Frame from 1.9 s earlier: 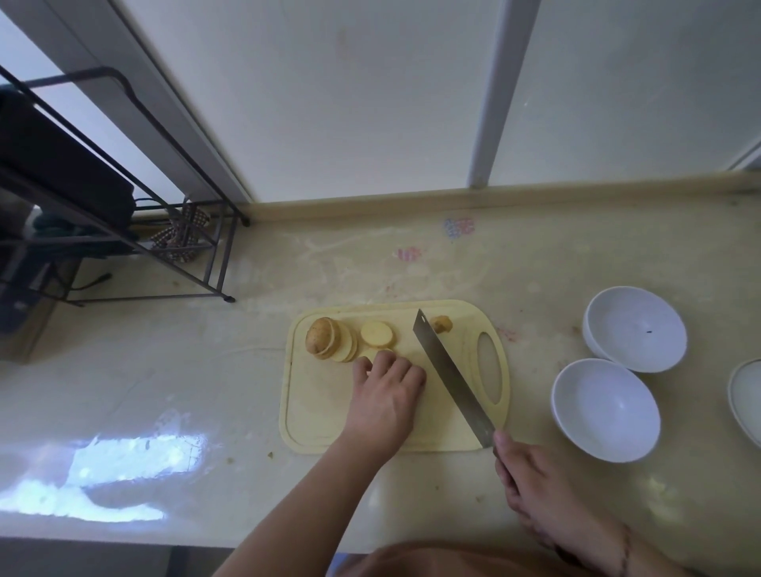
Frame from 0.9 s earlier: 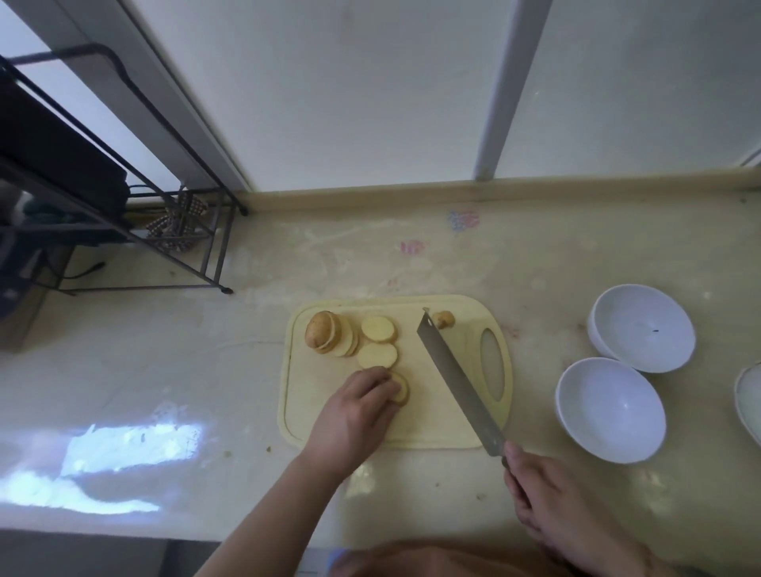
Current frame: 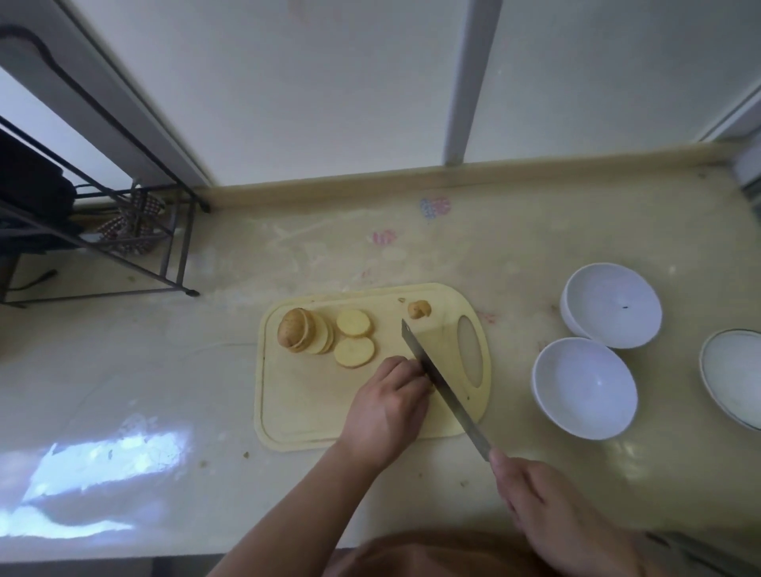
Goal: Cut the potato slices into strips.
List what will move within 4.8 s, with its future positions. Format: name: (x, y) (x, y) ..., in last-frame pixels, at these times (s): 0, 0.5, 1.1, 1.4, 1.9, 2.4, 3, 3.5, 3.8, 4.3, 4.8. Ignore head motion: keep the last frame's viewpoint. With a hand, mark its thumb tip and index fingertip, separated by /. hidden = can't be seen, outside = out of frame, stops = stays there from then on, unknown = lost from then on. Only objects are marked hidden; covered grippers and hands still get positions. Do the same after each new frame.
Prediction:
cleaver with dark handle: (448, 395) (436, 371) (439, 398) (424, 377) (444, 372) (459, 415) (461, 367) (478, 366) (458, 382) (442, 381) (437, 397)
left hand: (426, 386)/(431, 382) (418, 390)/(417, 385) (418, 388)/(422, 384) (417, 390)/(422, 384) (393, 370)/(400, 362) (470, 376)/(446, 385) (385, 298)/(393, 301) (406, 379)/(433, 378) (412, 394)/(412, 369) (422, 397)/(414, 365) (417, 393)/(421, 385)
right hand: (492, 446)/(520, 506) (477, 424)/(506, 473) (496, 455)/(498, 497) (467, 432)/(488, 480) (482, 419)/(503, 473) (464, 420)/(493, 469) (505, 421)/(516, 482) (517, 423)/(526, 483) (501, 424)/(523, 482) (490, 438)/(511, 480) (494, 457)/(509, 498)

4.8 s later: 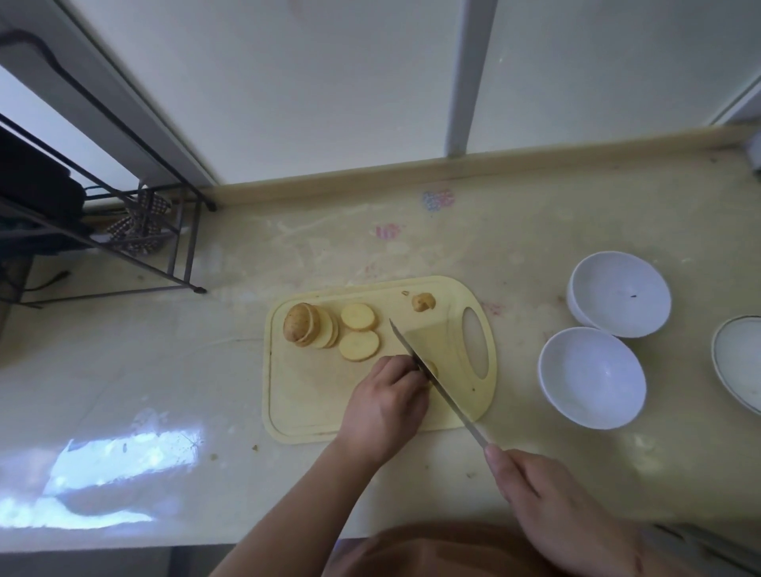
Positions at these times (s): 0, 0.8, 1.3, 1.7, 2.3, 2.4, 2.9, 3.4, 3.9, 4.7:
cleaver with dark handle: (441, 388) (432, 387) (427, 383) (435, 376) (482, 354) (485, 349) (480, 347) (448, 375) (451, 363) (444, 381)
small round potato slice: (426, 371) (420, 365) (421, 365) (418, 372) (420, 344) (420, 339) (421, 315) stops
round potato slice: (358, 315) (358, 315) (358, 315) (358, 315) (358, 315) (358, 315) (367, 324) (377, 334) (384, 397) (409, 382)
left hand: (422, 385)/(427, 377) (413, 388)/(416, 384) (412, 389)/(416, 384) (420, 402)/(414, 377) (442, 366)/(434, 349) (443, 354)/(437, 338) (392, 315)/(380, 289) (397, 335)/(381, 310) (401, 412)/(385, 374) (411, 393)/(400, 352)
right hand: (498, 446)/(516, 488) (483, 439)/(509, 488) (478, 431)/(493, 481) (486, 437)/(507, 482) (529, 429)/(524, 476) (541, 431)/(527, 472) (519, 423)/(517, 453) (501, 438)/(505, 483) (495, 402)/(518, 455) (483, 431)/(507, 488)

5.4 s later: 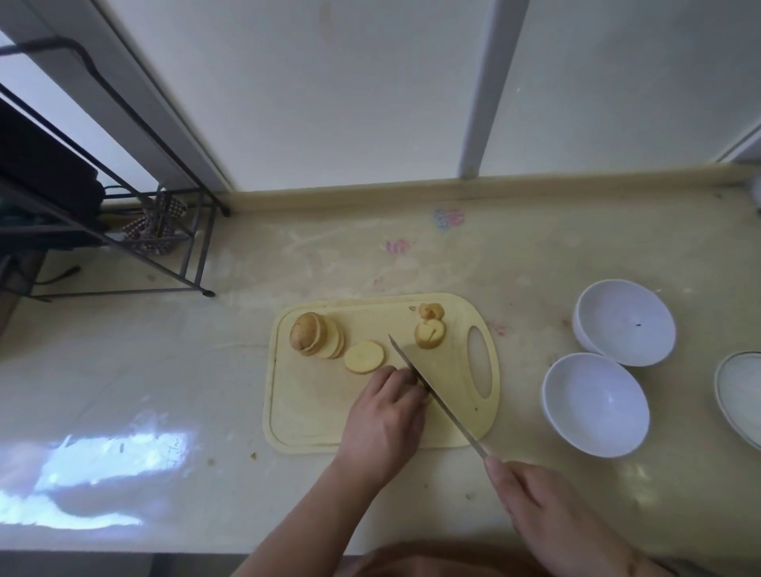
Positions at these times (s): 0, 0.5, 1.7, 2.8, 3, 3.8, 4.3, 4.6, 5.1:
cleaver with dark handle: (441, 402) (429, 383) (439, 409) (430, 404) (424, 393) (462, 393) (439, 391) (440, 398) (437, 402)
left hand: (419, 403)/(425, 393) (418, 401)/(428, 389) (417, 405)/(425, 396) (416, 404)/(419, 404) (413, 402)/(416, 400) (419, 409)/(410, 380) (432, 405)/(406, 378) (424, 411)/(419, 397) (418, 406)/(426, 398)
right hand: (489, 450)/(521, 504) (476, 436)/(502, 482) (498, 471)/(504, 507) (470, 447)/(497, 504) (466, 443)/(491, 493) (510, 448)/(530, 500) (482, 439)/(507, 495) (488, 452)/(516, 505) (488, 453)/(502, 507)

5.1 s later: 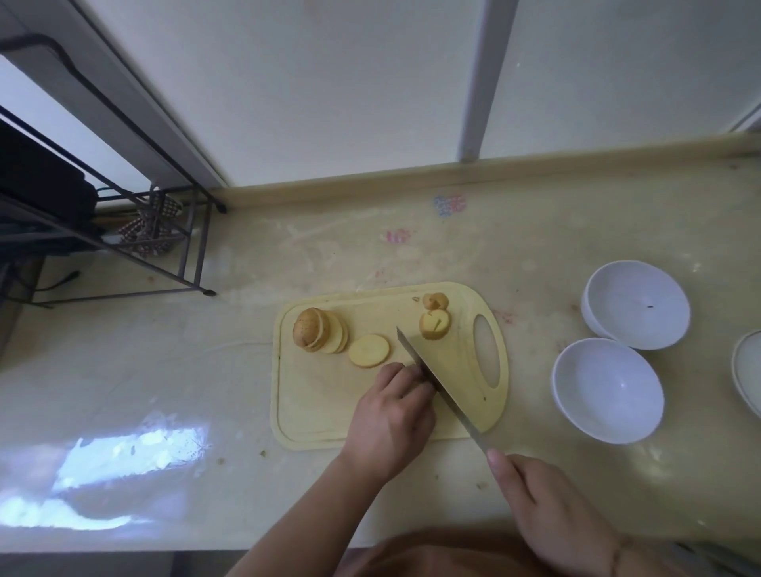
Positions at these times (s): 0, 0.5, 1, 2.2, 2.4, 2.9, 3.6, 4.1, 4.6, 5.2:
cleaver with dark handle: (445, 395) (436, 392) (439, 406) (438, 394) (436, 373) (450, 415) (446, 390) (460, 361) (468, 373) (469, 381)
round potato slice: hidden hidden hidden hidden hidden (434, 389) (441, 362) (446, 341) (437, 340) (426, 303)
left hand: (426, 398)/(433, 390) (420, 402)/(425, 396) (420, 400)/(429, 393) (427, 393)/(431, 389) (427, 392)/(427, 388) (417, 393)/(418, 391) (419, 395)/(419, 392) (441, 358)/(446, 347) (414, 364)/(403, 365) (431, 320)/(432, 310)
right hand: (499, 445)/(514, 497) (490, 441)/(506, 494) (496, 460)/(500, 500) (492, 451)/(507, 498) (481, 426)/(498, 472) (518, 483)/(519, 500) (491, 448)/(519, 495) (510, 421)/(543, 470) (538, 454)/(535, 427) (504, 421)/(554, 444)

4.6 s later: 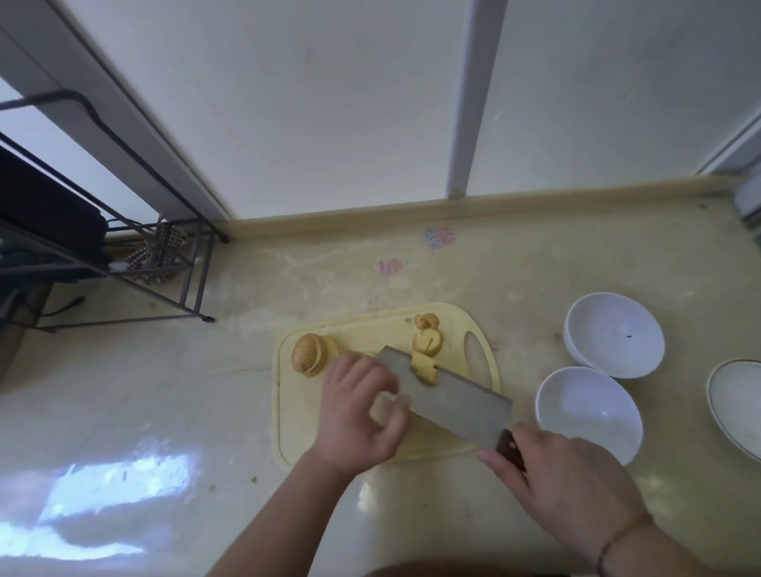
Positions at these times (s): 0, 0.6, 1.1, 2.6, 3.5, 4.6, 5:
cleaver with dark handle: (452, 401) (455, 408) (510, 383) (431, 404) (432, 426) (426, 430) (405, 396)
round potato slice: (424, 368) (416, 331) stops
large oval potato slice: (360, 374) (360, 374) (360, 374) (385, 401) hidden (397, 392) (398, 399)
left hand: (402, 391)/(391, 392) (419, 348)/(421, 339) (437, 409)/(439, 391) (400, 426)/(377, 382) (401, 412)/(406, 398) (394, 415)/(400, 402) (394, 416)/(396, 403)
right hand: (514, 480)/(517, 455) (487, 448)/(536, 472) (574, 472)/(599, 494) (470, 456)/(495, 505) (478, 482)/(501, 531) (492, 502)/(486, 510) (452, 437)/(477, 485)

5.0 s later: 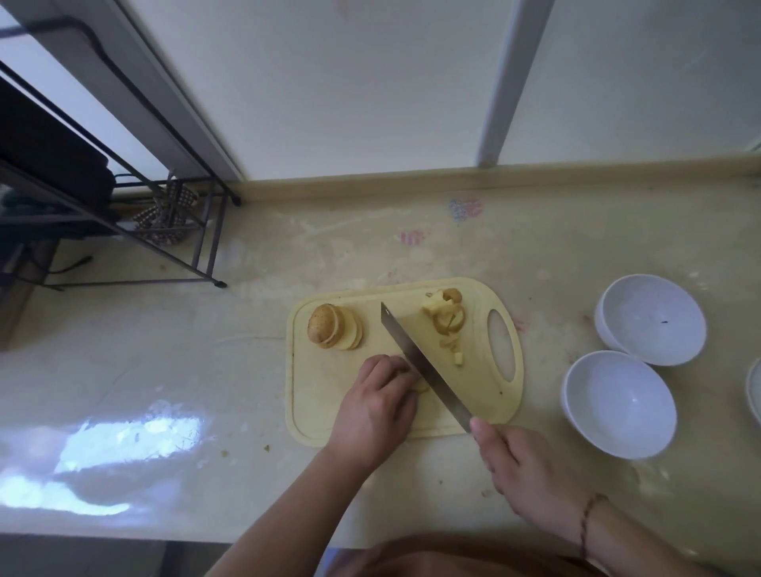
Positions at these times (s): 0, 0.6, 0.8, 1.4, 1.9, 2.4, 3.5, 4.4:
cleaver with dark handle: (429, 372) (442, 405) (425, 388) (420, 387) (407, 369) (422, 383) (484, 362) (430, 369)
large oval potato slice: (420, 375) (411, 360) (410, 359) (411, 360) (412, 362) (412, 366) (417, 374) (409, 362)
left hand: (412, 391)/(415, 379) (412, 387)/(414, 380) (415, 386)/(415, 381) (408, 388)/(409, 388) (409, 388)/(410, 388) (372, 378)/(380, 370) (409, 388)/(430, 362) (411, 379)/(397, 347)
right hand: (480, 416)/(501, 466) (488, 463)/(506, 502) (480, 438)/(495, 486) (472, 439)/(500, 486) (453, 409)/(473, 460) (478, 440)/(510, 483) (533, 429)/(556, 480) (468, 419)/(493, 471)

